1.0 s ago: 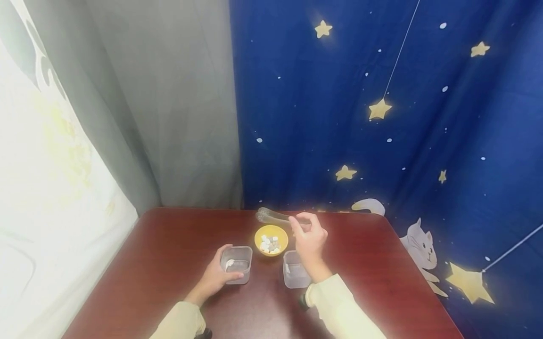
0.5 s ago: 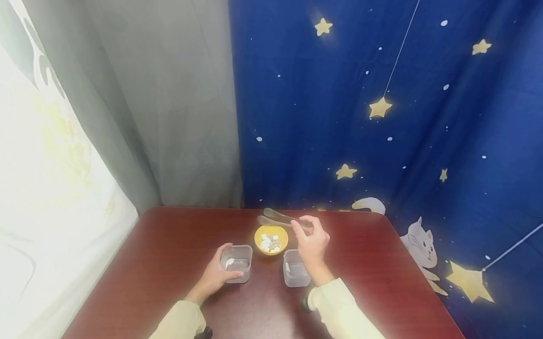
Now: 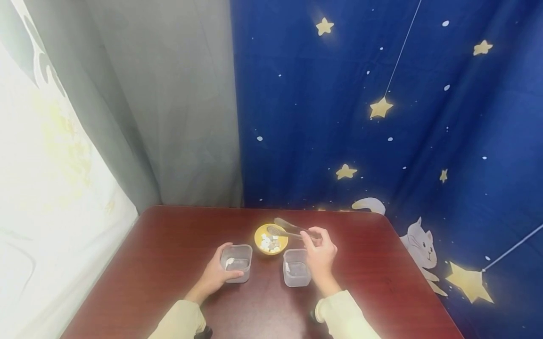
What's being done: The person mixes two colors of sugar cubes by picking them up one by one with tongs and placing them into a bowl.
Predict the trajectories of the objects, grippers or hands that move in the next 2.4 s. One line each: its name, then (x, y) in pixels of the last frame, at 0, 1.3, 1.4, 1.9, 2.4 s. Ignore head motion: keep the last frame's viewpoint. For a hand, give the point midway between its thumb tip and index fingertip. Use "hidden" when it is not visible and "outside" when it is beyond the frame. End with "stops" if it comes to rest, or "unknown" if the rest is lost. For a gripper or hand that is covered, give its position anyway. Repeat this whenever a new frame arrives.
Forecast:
metal tongs: (294, 232) (320, 247) stops
right hand: (302, 231) (325, 246) (326, 248) (327, 251) (324, 253)

